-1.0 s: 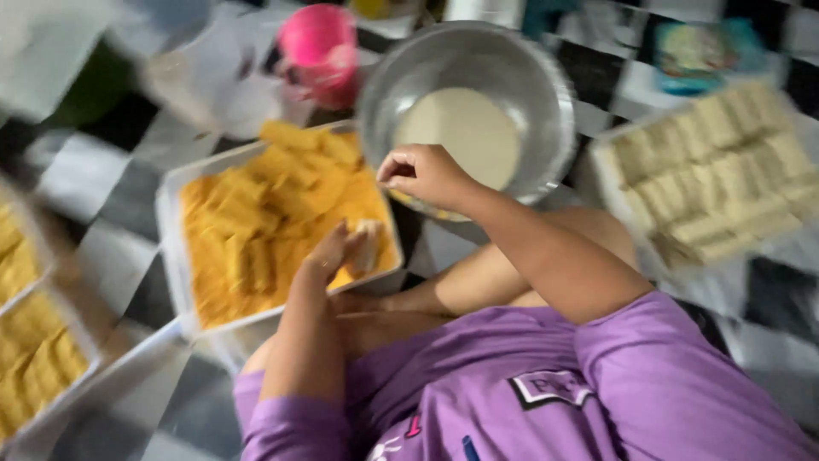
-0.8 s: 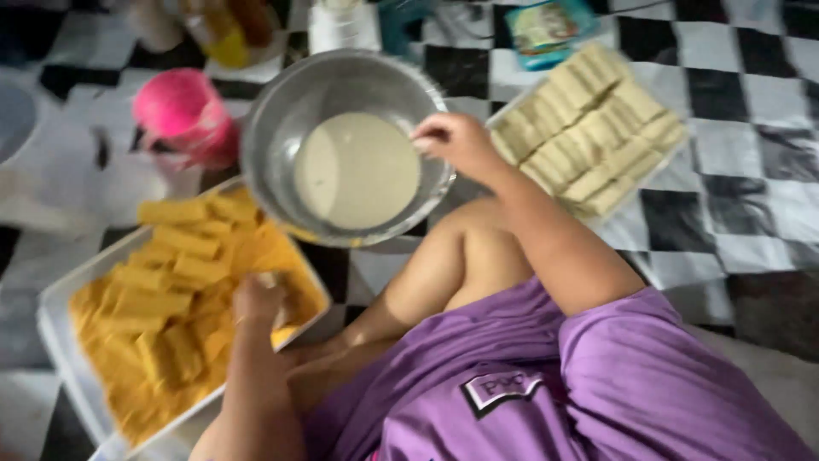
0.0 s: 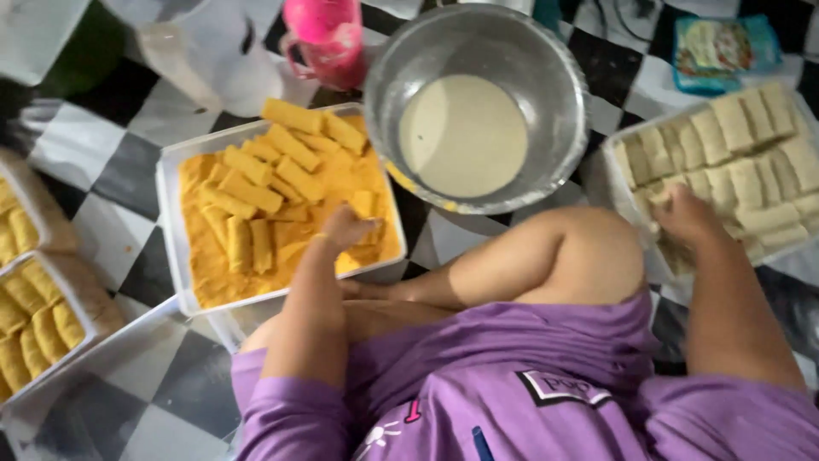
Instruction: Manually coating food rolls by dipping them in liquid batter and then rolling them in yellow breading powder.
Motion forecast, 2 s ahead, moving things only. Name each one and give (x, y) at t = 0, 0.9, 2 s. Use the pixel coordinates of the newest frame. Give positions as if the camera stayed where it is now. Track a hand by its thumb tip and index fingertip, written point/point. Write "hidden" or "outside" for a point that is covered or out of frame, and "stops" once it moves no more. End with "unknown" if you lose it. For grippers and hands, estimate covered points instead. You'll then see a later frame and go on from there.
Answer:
battered food roll: (365, 213) (333, 209) hidden
pale food roll: (665, 197) (478, 144) (475, 104)
left hand: (373, 222)/(355, 230) (335, 201)/(323, 200) (515, 279)/(512, 260)
right hand: (661, 212)/(672, 202) (478, 148)/(480, 136) (476, 123)/(476, 90)

